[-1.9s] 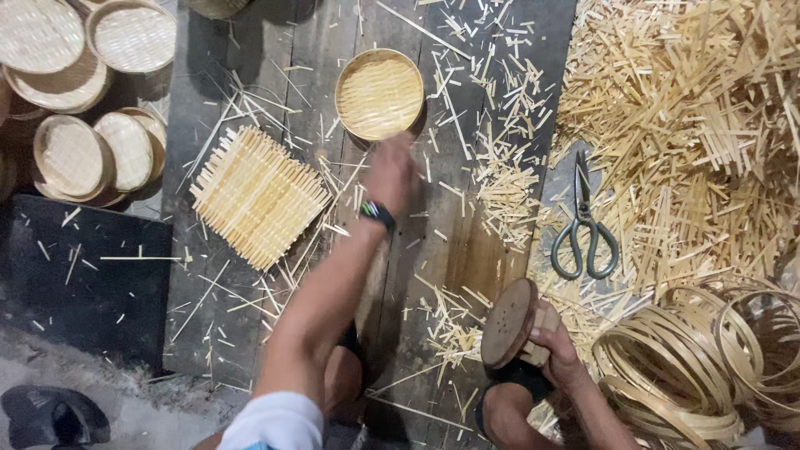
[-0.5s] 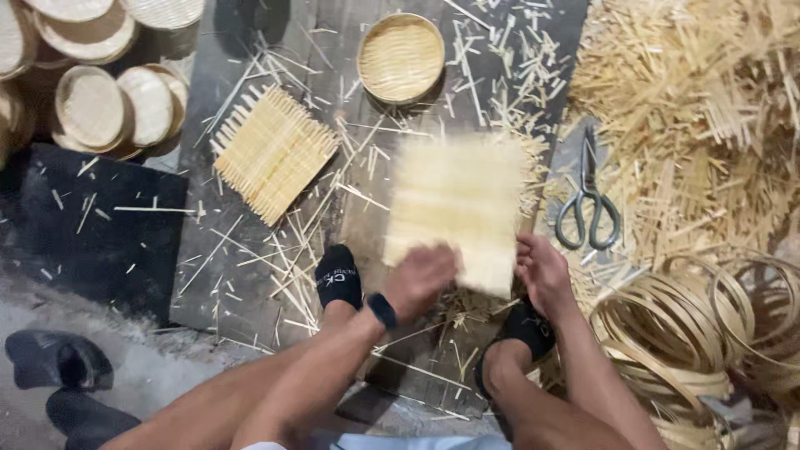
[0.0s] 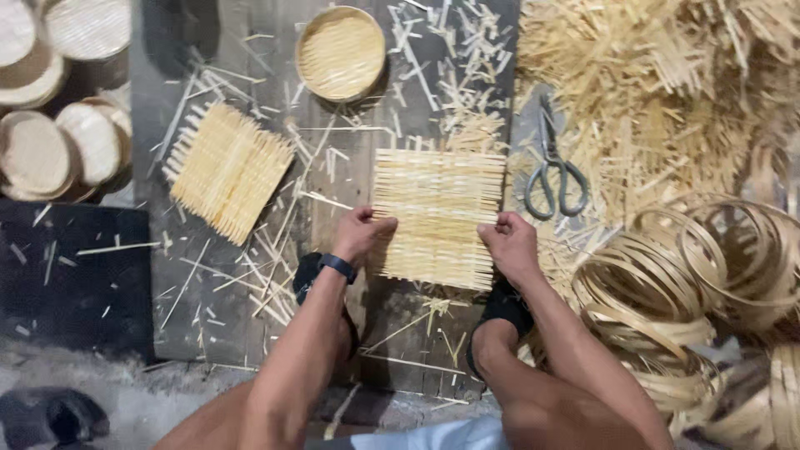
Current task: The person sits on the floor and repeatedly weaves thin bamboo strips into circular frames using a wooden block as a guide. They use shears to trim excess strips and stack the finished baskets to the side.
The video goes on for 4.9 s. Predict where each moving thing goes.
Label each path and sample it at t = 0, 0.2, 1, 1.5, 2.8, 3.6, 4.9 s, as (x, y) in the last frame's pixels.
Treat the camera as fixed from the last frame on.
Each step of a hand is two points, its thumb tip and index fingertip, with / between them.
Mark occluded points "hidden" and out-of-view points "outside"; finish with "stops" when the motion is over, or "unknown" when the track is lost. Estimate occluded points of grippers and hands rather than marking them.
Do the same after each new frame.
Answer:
thin bamboo hoop: hidden hidden (587, 230) (521, 344) (449, 264) (438, 222) (443, 220)
left hand: (395, 218)/(387, 212) (387, 226)/(380, 219) (472, 219)/(491, 207) (449, 245)/(486, 281) (393, 198)/(393, 217) (395, 212)/(389, 205) (401, 204)/(394, 208)
right hand: (479, 225)/(487, 221) (486, 231)/(498, 221) (675, 299)/(655, 291) (486, 308)/(497, 289) (514, 214)/(508, 235) (482, 217)/(489, 207) (484, 207)/(490, 203)

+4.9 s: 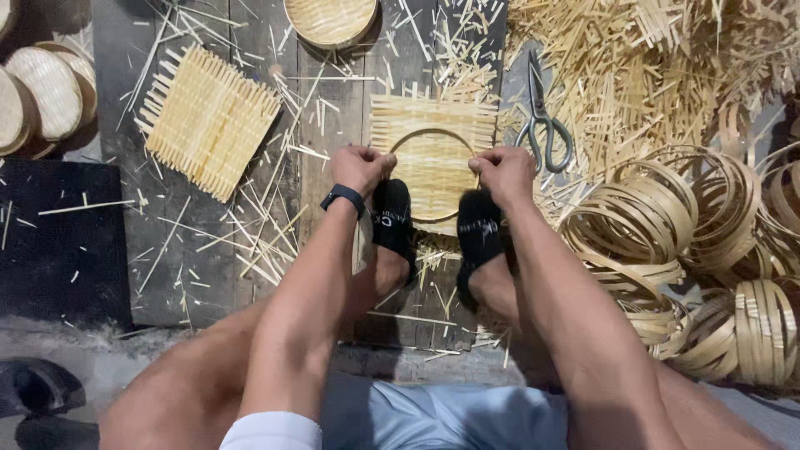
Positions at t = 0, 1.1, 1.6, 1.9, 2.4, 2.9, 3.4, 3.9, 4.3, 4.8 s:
round wooden mold with block handle: hidden hidden hidden (431, 177) (420, 175) (433, 165) (443, 180) (444, 177) (446, 167) (449, 171)
large metal shears: (541, 120) (541, 120) (541, 120) (541, 120) (540, 120) (535, 148) (534, 168) (518, 193) (513, 188) (512, 176)
woven bamboo mat: (432, 160) (433, 165) (437, 168) (439, 172) (448, 154) (453, 138) (463, 170) (466, 169) (465, 156) (465, 161)
left hand: (391, 159)/(383, 163) (431, 128)/(431, 129) (431, 127)/(420, 144) (441, 148)/(430, 133) (413, 226)/(414, 210) (441, 196)/(417, 137) (435, 208)/(450, 161) (456, 201)/(441, 153) (468, 189)/(442, 143) (464, 201)/(456, 147)
right hand: (473, 161)/(479, 157) (429, 166)/(432, 138) (440, 128)/(445, 145) (565, 110)/(573, 134) (525, 163)/(540, 153) (518, 180)/(522, 174) (509, 186)/(509, 197) (501, 210)/(517, 220) (516, 204)/(537, 209) (526, 188)/(536, 183)

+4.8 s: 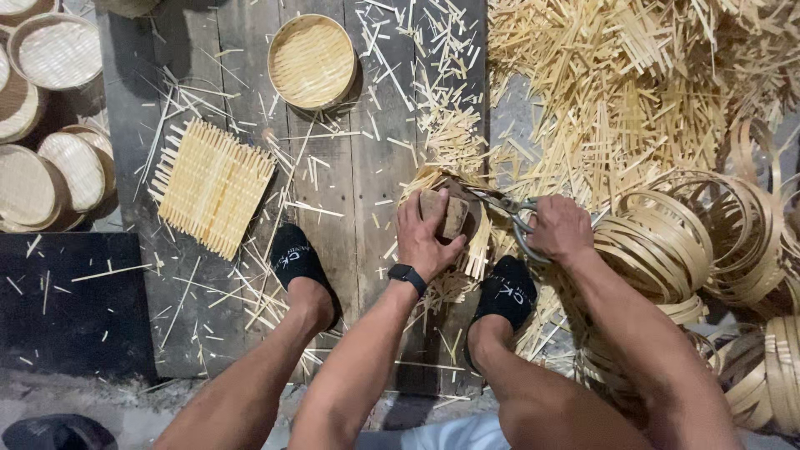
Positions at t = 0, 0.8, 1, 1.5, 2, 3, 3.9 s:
round wooden mold with block handle: (442, 212) (436, 216) (442, 221) (441, 223) (439, 223) (439, 224) (433, 227)
woven bamboo mat: (450, 210) (434, 202) (438, 207) (436, 214) (435, 216) (437, 218) (431, 227)
thin bamboo hoop: (441, 215) (435, 218) (440, 223) (435, 226) stops
left hand: (461, 241)/(447, 190) (458, 239)/(413, 192) (457, 241)/(423, 193) (442, 252)/(442, 198) (458, 244)/(427, 197) (456, 246)/(431, 194) (432, 255)/(454, 220)
right hand: (529, 219)/(540, 213) (520, 215)/(532, 208) (513, 224)/(534, 210) (514, 222)/(529, 209) (517, 223)/(528, 204) (519, 210)/(528, 210) (523, 213)/(536, 212)

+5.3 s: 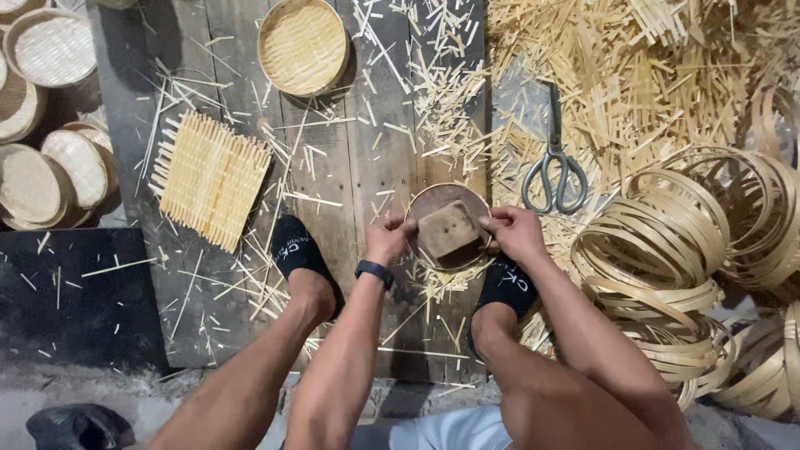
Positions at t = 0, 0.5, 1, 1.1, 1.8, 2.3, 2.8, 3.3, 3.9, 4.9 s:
round wooden mold with block handle: (448, 228) (446, 218) (444, 217) (447, 216) (495, 226) (477, 242) (490, 239) (495, 243) (446, 195) (426, 175)
woven bamboo mat: (448, 228) (446, 219) (441, 221) (430, 207) (400, 196) (394, 173) (328, 42) (301, 34) stops
woven bamboo mat: (212, 177) (212, 177) (212, 177) (212, 177) (212, 177) (212, 177) (212, 177) (212, 177) (212, 177) (228, 173)
thin bamboo hoop: (448, 228) (446, 219) (441, 221) (435, 209) (400, 196) (394, 173) (328, 42) (301, 34) stops
left hand: (415, 213)/(413, 212) (415, 225)/(419, 226) (418, 228)/(421, 229) (420, 226)/(419, 217) (364, 167)/(370, 175) (428, 216)/(426, 192) (329, 114)/(345, 90) (313, 96)/(324, 79) (411, 175)/(410, 165) (199, 176)/(199, 170)
right hand: (480, 219)/(485, 213) (482, 226)/(478, 226) (480, 228)/(486, 225) (471, 228)/(485, 207) (519, 231)/(495, 205) (502, 244)/(488, 219) (514, 238)/(493, 215) (519, 240)/(496, 221) (484, 184)/(465, 186) (483, 213)/(478, 223)

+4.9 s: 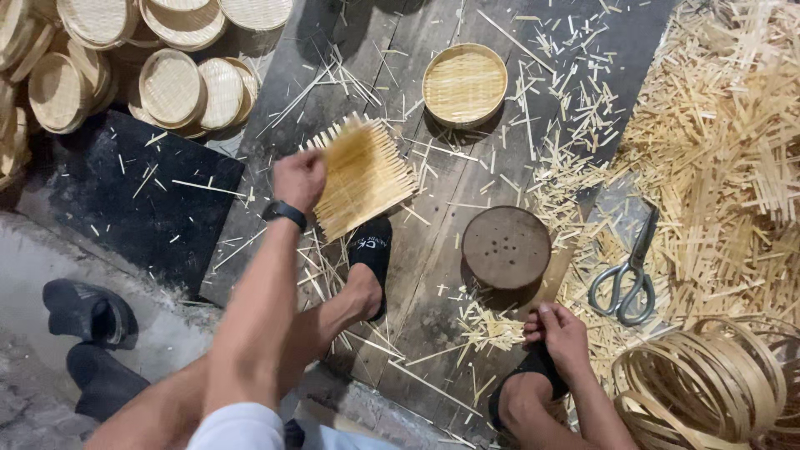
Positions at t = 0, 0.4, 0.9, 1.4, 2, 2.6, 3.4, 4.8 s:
woven bamboo mat: (356, 172) (503, 260) (505, 263) stops
thin bamboo hoop: hidden hidden hidden hidden outside (721, 388) (578, 417) (517, 261)
left hand: (328, 163)/(329, 158) (485, 306)/(500, 296) (456, 252)/(453, 240) (411, 233)/(404, 219) (475, 248)/(475, 229) (601, 316)/(621, 294) (553, 248)/(544, 319) (470, 221)/(472, 232)
right hand: (545, 304)/(533, 310) (549, 274)/(548, 270) (540, 282)/(546, 276) outside outside outside (556, 341)/(566, 341) (571, 274)/(574, 265)

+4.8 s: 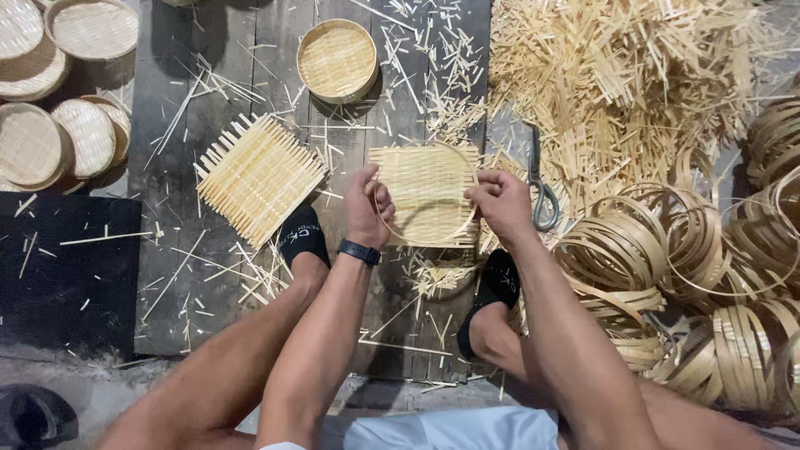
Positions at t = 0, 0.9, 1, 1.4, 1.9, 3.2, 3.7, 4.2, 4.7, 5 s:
round wooden mold with block handle: hidden hidden hidden hidden hidden (435, 193) (427, 203) (442, 201) stops
large metal shears: (539, 185) (539, 185) (539, 185) (539, 185) (539, 185) (539, 185) (532, 182) (541, 206) (510, 220) (495, 211)
woven bamboo mat: (425, 195) (425, 195) (425, 195) (425, 195) (418, 187) (439, 172) (445, 188) (458, 185) stops
thin bamboo hoop: (425, 194) (419, 203) (420, 204) (422, 204) (418, 203) (436, 184) (427, 204) (438, 200) (438, 201) (444, 203)
left hand: (373, 172)/(379, 181) (381, 194)/(376, 193) (383, 194)/(378, 193) (384, 194)/(377, 190) (392, 185)/(389, 180) (428, 187)/(424, 172) (437, 232)/(413, 200) (451, 222)/(450, 180) (446, 231)/(433, 180) (455, 231)/(441, 181)
right hand: (471, 188)/(472, 181) (457, 198)/(463, 191) (458, 198)/(464, 192) (460, 197)/(467, 191) (425, 227)/(439, 192) (532, 176)/(549, 185) (519, 208)/(534, 201) (518, 231)/(526, 228) (494, 241)/(510, 249) (507, 231)/(529, 226)

